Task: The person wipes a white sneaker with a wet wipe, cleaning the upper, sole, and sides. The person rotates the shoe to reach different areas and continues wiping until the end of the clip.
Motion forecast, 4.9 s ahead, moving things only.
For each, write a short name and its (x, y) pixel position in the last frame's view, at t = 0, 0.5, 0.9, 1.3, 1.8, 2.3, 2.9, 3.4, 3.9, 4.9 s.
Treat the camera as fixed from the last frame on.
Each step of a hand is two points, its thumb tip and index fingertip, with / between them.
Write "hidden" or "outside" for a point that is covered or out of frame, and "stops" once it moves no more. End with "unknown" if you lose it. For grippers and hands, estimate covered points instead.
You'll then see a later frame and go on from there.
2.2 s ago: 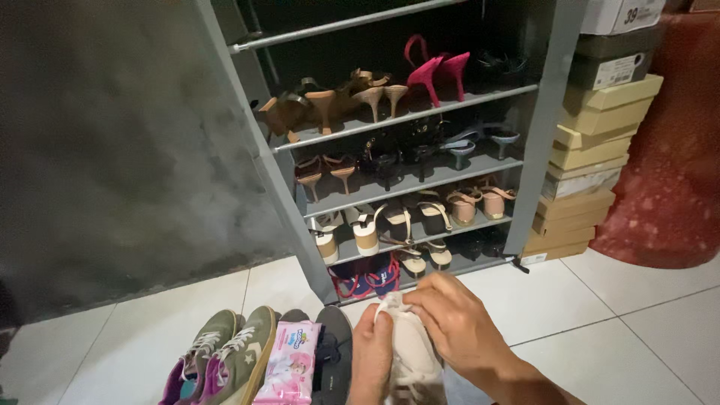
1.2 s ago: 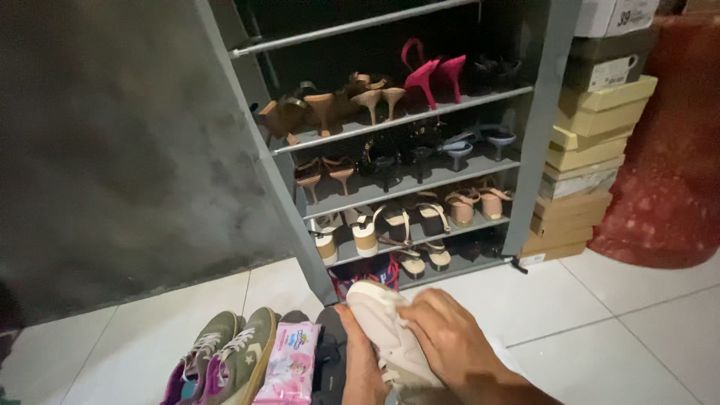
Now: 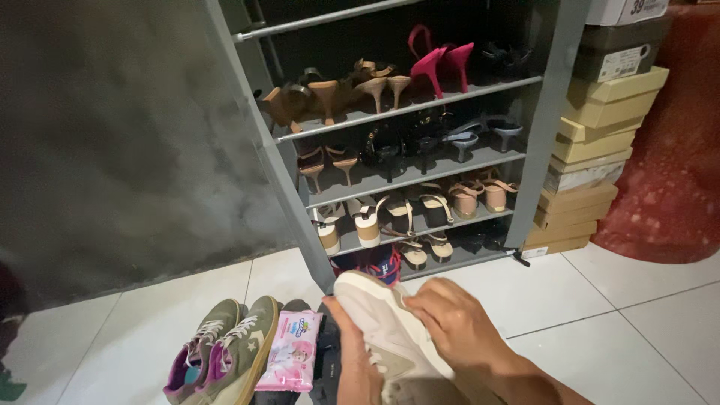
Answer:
white sneaker: (394, 343) (392, 344) (385, 343) (384, 340) (397, 344) (405, 330) (382, 310) (423, 337) (410, 333) (443, 344)
crumpled soiled wet wipe: (401, 297) (388, 287) (442, 358) (415, 331) (435, 315) (447, 314) (428, 332) (420, 275) (403, 318) (453, 285)
left hand: (328, 300)/(374, 286) (323, 300)/(364, 289) (296, 303)/(339, 285) (299, 297)/(341, 280) (291, 306)/(328, 285) (325, 281)/(361, 280) (313, 275)/(339, 260) (376, 284)/(401, 278) (368, 273)/(397, 276) (401, 261)/(411, 262)
right hand: (416, 310)/(410, 302) (401, 301)/(394, 288) (442, 351)/(433, 348) (418, 329)/(413, 326) (446, 307)/(441, 315) (435, 334)/(431, 316) (420, 351)/(427, 308) (425, 277)/(419, 257) (416, 318)/(401, 308) (439, 311)/(438, 267)

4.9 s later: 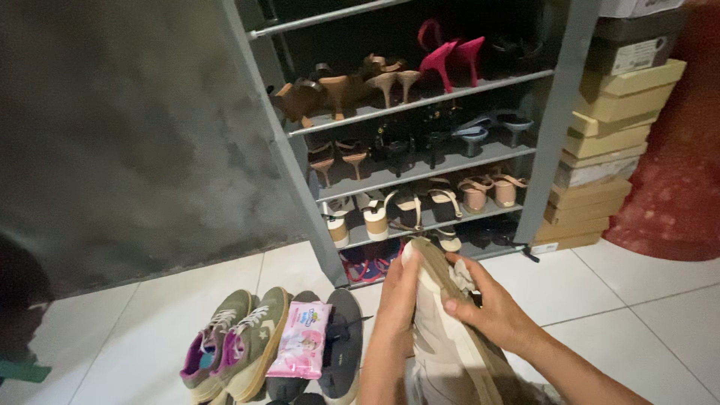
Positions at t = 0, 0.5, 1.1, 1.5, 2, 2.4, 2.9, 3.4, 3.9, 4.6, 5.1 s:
white sneaker: (452, 335) (456, 329) (440, 313) (413, 306) (396, 295) (374, 291) (346, 265) (336, 286) (353, 305) (334, 329) (300, 348)
crumpled soiled wet wipe: (464, 277) (465, 264) (473, 281) (473, 291) hidden hidden hidden hidden hidden hidden hidden
left hand: (410, 252)/(421, 254) (452, 285)/(437, 263) (455, 287)/(391, 256) (428, 284)/(370, 246) (414, 264)/(364, 233) (391, 258)/(328, 233) (366, 251)/(305, 221) (357, 286)/(302, 253) (364, 297)/(325, 281) (343, 316)/(334, 302) (306, 339)/(288, 332)
right hand: (449, 302)/(448, 259) (473, 265)/(454, 260) (477, 272)/(466, 265) (470, 289)/(465, 292) (435, 271)/(434, 277) (408, 259)/(403, 259) (387, 301)/(382, 310) (393, 329)/(383, 338) (417, 330)/(405, 336) (366, 309)/(357, 310) (336, 325)/(334, 324)

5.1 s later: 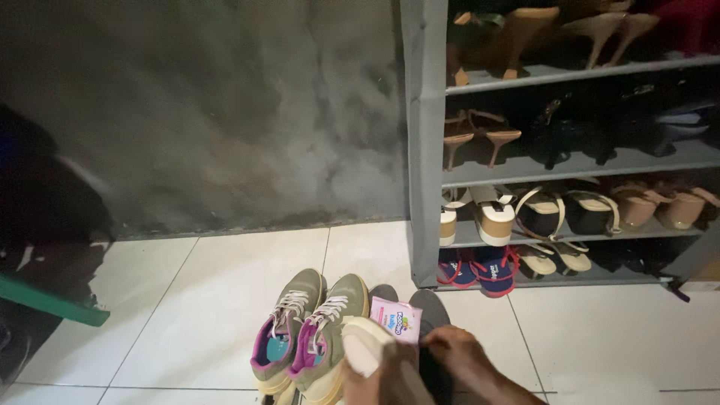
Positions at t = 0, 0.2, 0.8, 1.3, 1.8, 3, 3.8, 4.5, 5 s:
white sneaker: (380, 362) (375, 362) (366, 367) (368, 375) (370, 375) (384, 381) stops
clean white wet wipe: hidden hidden hidden hidden hidden (405, 318) (459, 364) hidden hidden
pink wet wipe pack: (395, 326) (395, 326) (383, 313) (384, 322) (381, 322) (416, 360) (426, 345) (399, 338) (404, 341)
left hand: (391, 355)/(364, 339) (387, 357)/(363, 343) (383, 362)/(353, 352) (389, 368)/(356, 353) (394, 370)/(359, 352) (402, 369)/(366, 358) (395, 371)/(375, 355) (389, 368)/(357, 359) (393, 371)/(373, 353)
right hand: (428, 346)/(424, 342) (405, 355)/(393, 346) (388, 351)/(390, 350) (389, 355)/(391, 352) (381, 354)/(383, 347) (423, 294)/(412, 297) (454, 336)/(452, 345) (406, 358)/(404, 348) (413, 350)/(415, 365)

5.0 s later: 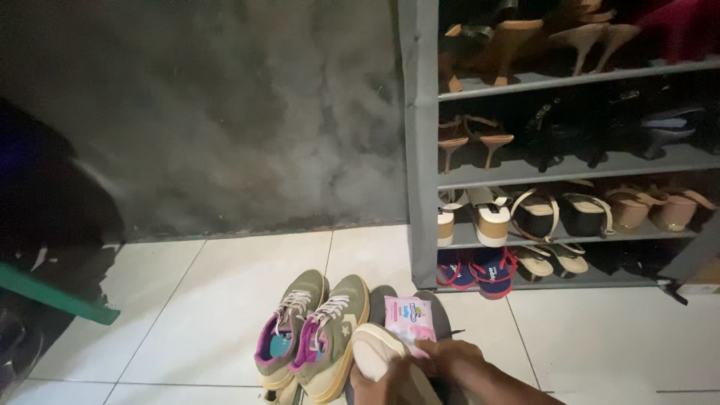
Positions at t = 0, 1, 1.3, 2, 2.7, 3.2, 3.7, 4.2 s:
white sneaker: (389, 364) (454, 371) (470, 357) (541, 330) (534, 351) (560, 335) (569, 323) (590, 335)
clean white wet wipe: hidden (422, 327) (462, 312) (569, 274) (531, 314) (554, 279) (549, 292) (567, 291)
left hand: (400, 357)/(380, 341) (439, 330)/(434, 313) (429, 301)/(445, 299) (521, 353)/(527, 397) (510, 351)/(508, 345) (517, 312)/(521, 329) (532, 299)/(537, 301) (542, 300)/(538, 305)
right hand: (419, 338)/(421, 353) (444, 334)/(428, 299) (456, 342)/(461, 279) (541, 306)/(587, 255) (571, 352)/(556, 317) (592, 276)/(565, 252) (597, 318)/(571, 290) (614, 323)/(589, 299)

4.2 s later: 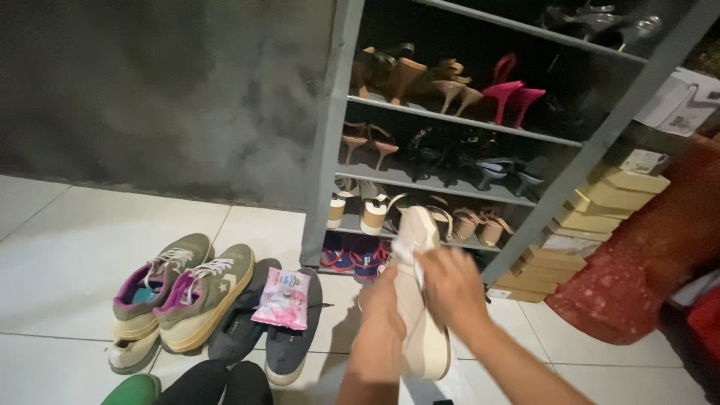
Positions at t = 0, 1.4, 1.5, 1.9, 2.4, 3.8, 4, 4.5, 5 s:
white sneaker: (421, 295) (403, 312) (405, 316) (413, 320) (411, 322) (423, 327) (436, 316) (426, 298) (425, 314)
clean white wet wipe: (406, 250) (424, 328) (423, 331) (419, 278) (421, 300) (445, 261) (486, 257) (480, 287) (445, 297)
left hand: (395, 266)/(394, 274) (378, 289)/(385, 295) (379, 291)/(387, 297) (383, 288)/(391, 288) (382, 294)/(393, 294) (417, 288)/(405, 310) (428, 283)/(406, 305) (385, 273)/(384, 299) (404, 274)/(396, 287)
right hand: (429, 274)/(417, 255) (434, 352)/(426, 338) (439, 354)/(427, 342) (437, 292)/(428, 281) (443, 312)/(434, 300) (454, 277)/(454, 271) (492, 252)/(485, 245) (476, 292)/(478, 274) (441, 311)/(441, 272)

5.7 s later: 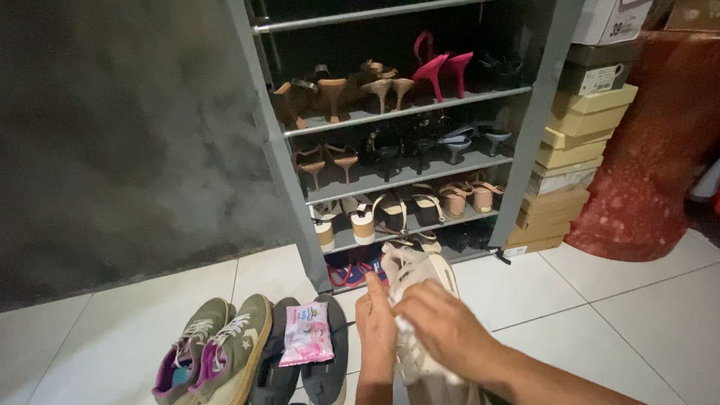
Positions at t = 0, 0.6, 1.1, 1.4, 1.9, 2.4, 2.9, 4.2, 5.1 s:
white sneaker: (428, 332) (436, 329) (427, 325) (415, 327) (412, 311) (423, 308) (399, 290) (398, 281) (406, 280)
clean white wet wipe: (403, 323) (440, 257) (432, 277) (424, 338) (453, 286) (444, 258) (433, 262) (451, 266) (453, 257)
left hand: (368, 275)/(393, 293) (371, 275)/(397, 303) (364, 271)/(389, 292) (364, 260)/(376, 292) (377, 272)/(377, 296) (405, 323)/(416, 299) (400, 304)/(402, 288) (403, 292)/(400, 273) (422, 294)/(414, 273)
right hand: (416, 317)/(404, 307) (445, 258)/(437, 251) (441, 285)/(436, 278) (431, 337)/(421, 329) (449, 321)/(435, 277) (458, 261)/(443, 251) (439, 272)/(438, 263) (457, 271)/(453, 265) (460, 270)/(456, 261)

